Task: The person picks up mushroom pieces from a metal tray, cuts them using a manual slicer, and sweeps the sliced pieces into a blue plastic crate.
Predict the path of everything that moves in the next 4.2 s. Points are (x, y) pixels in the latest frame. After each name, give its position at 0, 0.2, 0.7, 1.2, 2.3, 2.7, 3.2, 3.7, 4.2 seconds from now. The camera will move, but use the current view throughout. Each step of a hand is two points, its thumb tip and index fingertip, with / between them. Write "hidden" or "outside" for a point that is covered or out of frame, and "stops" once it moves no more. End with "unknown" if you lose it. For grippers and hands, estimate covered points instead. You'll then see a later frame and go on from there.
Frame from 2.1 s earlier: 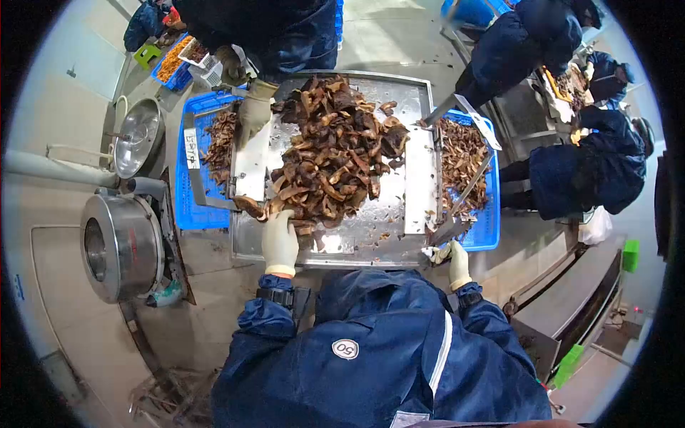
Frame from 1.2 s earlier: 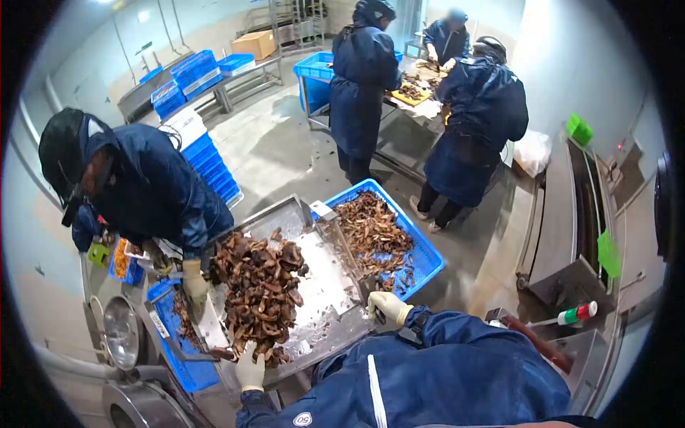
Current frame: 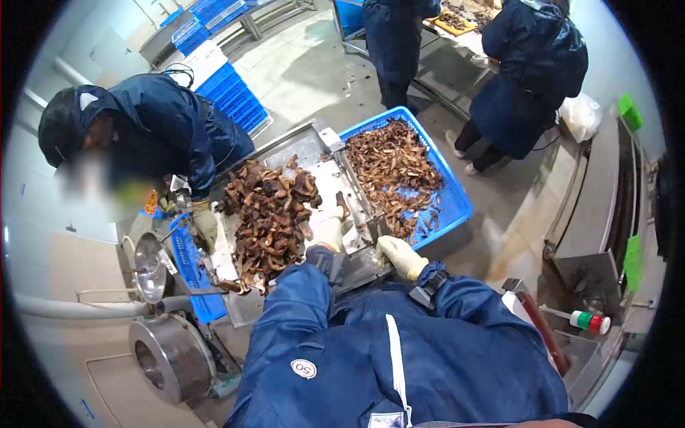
metal slicer blade lever: (363, 200) (360, 198) (358, 186) (362, 199) (361, 195) (359, 196) (358, 193) (357, 183) (357, 184)
brown mushroom piece: (341, 203) (351, 198) (353, 203) (358, 207) (351, 209) (358, 206) stops
left hand: (337, 207)/(339, 207) (352, 203)/(352, 207) (356, 210)/(349, 206) (351, 211)/(346, 206) (344, 212)/(342, 208) (357, 207)/(351, 203) stops
right hand: (380, 243)/(379, 255) (378, 239)/(378, 252) (376, 231)/(376, 247) (384, 243)/(380, 251) (384, 241)/(380, 250) (384, 242)/(381, 253) (379, 240)/(377, 249) (374, 221)/(374, 239) (372, 232)/(380, 248)

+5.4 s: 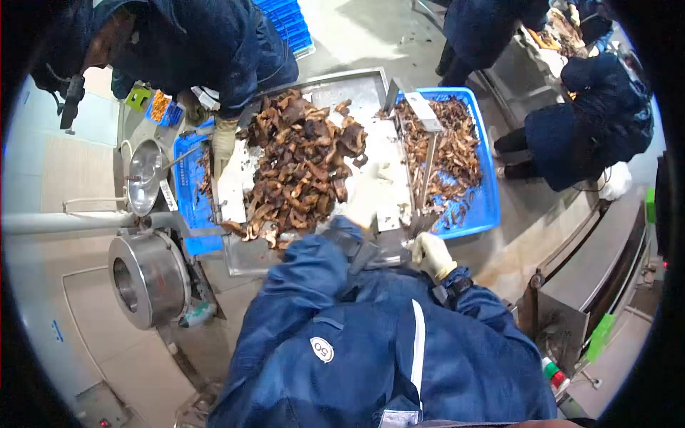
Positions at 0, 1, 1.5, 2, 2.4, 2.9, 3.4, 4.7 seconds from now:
brown mushroom piece: hidden (281, 234) (284, 223) (399, 173) (397, 173) (397, 176) (400, 176) (398, 182)
left hand: (385, 184)/(389, 169) (290, 253)/(284, 239) (285, 234)/(279, 216) (392, 184)/(400, 174) (395, 184)/(393, 165) (398, 183)/(395, 171) (399, 186)/(396, 171) (398, 194)/(391, 183)
right hand: (421, 237)/(416, 251) (422, 235)/(416, 249) (424, 236)/(417, 251) (424, 238)/(417, 250) (436, 221)/(426, 236) (440, 219)/(430, 235) (441, 215)/(430, 235) (427, 235)/(419, 247)

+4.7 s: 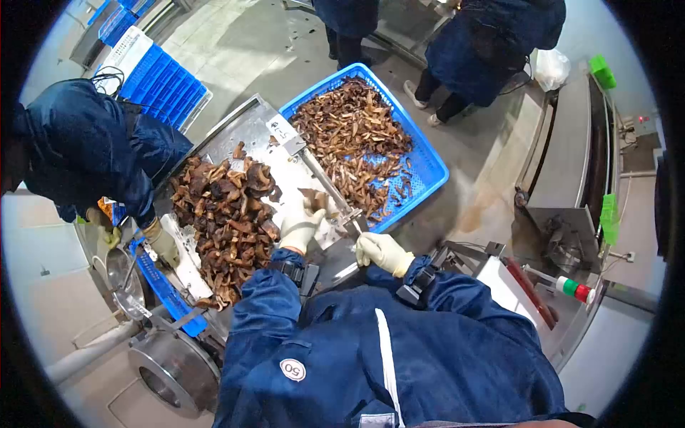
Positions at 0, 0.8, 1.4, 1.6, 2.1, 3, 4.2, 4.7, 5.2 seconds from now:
left hand: (320, 210)/(309, 204) (314, 200)/(307, 196) (312, 194)/(308, 194) (314, 191)/(309, 189) (306, 184)/(301, 183) (312, 185)/(307, 183) (314, 186)/(305, 174) (316, 184)/(312, 181) (319, 196)/(315, 197)
right hand: (359, 241)/(360, 254) (355, 229)/(354, 248) (355, 232)/(352, 247) (357, 235)/(358, 252) (349, 217)/(346, 236) (350, 225)/(352, 245) (348, 217)/(349, 242) (356, 231)/(357, 251) (359, 239)/(359, 256)

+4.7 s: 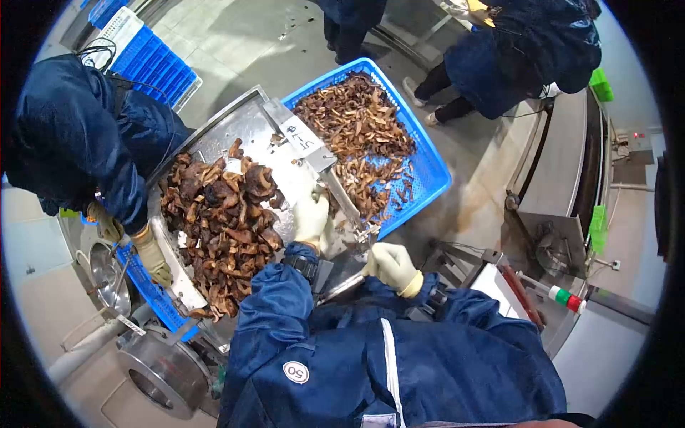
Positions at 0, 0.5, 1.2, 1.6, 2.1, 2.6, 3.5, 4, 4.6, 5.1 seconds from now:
metal slicer blade lever: (339, 197) (340, 198) (341, 195) (341, 196) (340, 196) (338, 194) (335, 210) (339, 211) (343, 198) (340, 196)
brown mushroom piece: hidden hidden hidden hidden hidden hidden hidden (236, 295) (293, 204) (320, 193)
left hand: (323, 191)/(319, 187) (325, 203)/(320, 203) (330, 204)/(325, 199) (327, 207)/(322, 199) (328, 199)/(321, 196) (336, 211)/(327, 201) (242, 317)/(230, 309) (241, 302)/(231, 295) (302, 208)/(287, 202) (325, 199)/(314, 194)
right hand: (374, 249)/(373, 269) (372, 254)/(370, 271) (370, 247)/(370, 269) (372, 244)/(372, 269) (373, 248)/(373, 271) (371, 254)/(368, 268) (362, 272)/(365, 275) (365, 264)/(364, 267) (364, 264)/(361, 265) (379, 247)/(370, 260)

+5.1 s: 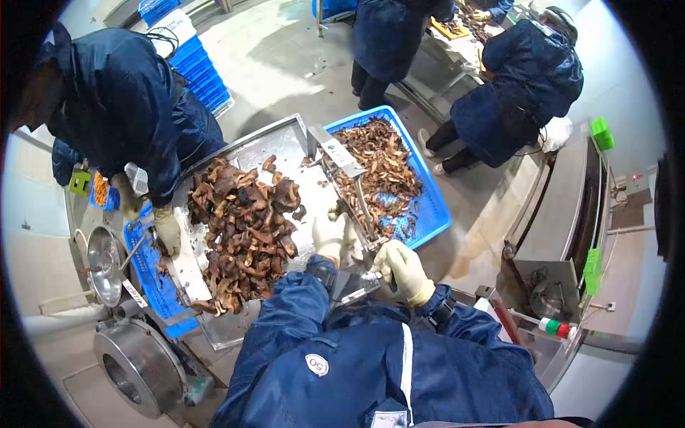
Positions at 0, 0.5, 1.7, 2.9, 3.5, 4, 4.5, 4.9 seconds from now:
brown mushroom piece: (339, 210) (340, 219) (342, 218) (346, 222) (346, 222) hidden hidden hidden
left hand: (343, 215)/(334, 211) (331, 216)/(322, 208) (338, 220)/(334, 215) (343, 223)/(343, 218) (348, 230)/(344, 218) (353, 238)/(350, 227) (355, 213)/(358, 207) (291, 272)/(283, 257)
right hand: (388, 247)/(379, 259) (383, 243)/(377, 262) (383, 246)/(377, 262) (381, 255)/(377, 272) (378, 266)/(374, 280) (375, 269)/(371, 280) (376, 266)/(369, 278) (373, 274)/(370, 279)

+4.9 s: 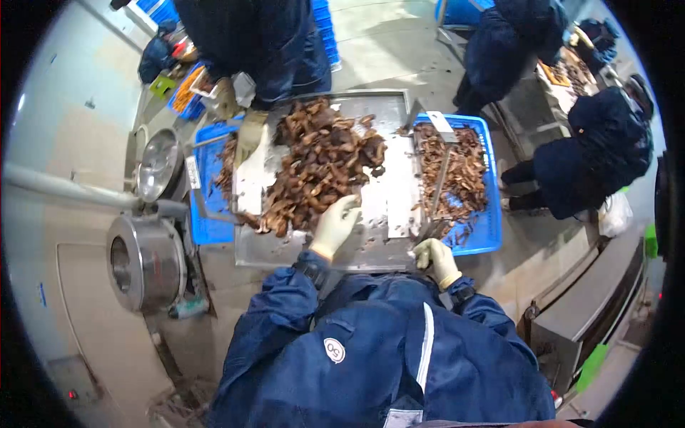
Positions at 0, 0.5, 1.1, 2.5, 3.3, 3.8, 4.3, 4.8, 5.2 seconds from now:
metal slicer blade lever: (440, 186) (438, 187) (437, 182) (449, 176) (463, 196) (460, 190) (442, 188) (441, 183) (439, 179)
brown mushroom piece: hidden (274, 227) (314, 215) (407, 191) (399, 195) (401, 194) (416, 195) (408, 196) (417, 192)
left hand: (356, 211)/(354, 195) (281, 237)/(270, 231) (310, 220)/(310, 208) (405, 196)/(405, 186) (403, 199)/(402, 185) (403, 197)/(404, 186) (415, 199)/(412, 189) stops
right hand: (425, 248)/(419, 253) (430, 240)/(418, 251) (435, 239)/(420, 247) (451, 224)/(437, 234) (456, 229)/(445, 227) (455, 228)/(445, 227) (445, 243)/(434, 247) (444, 237)/(435, 245) (441, 230)/(431, 238)

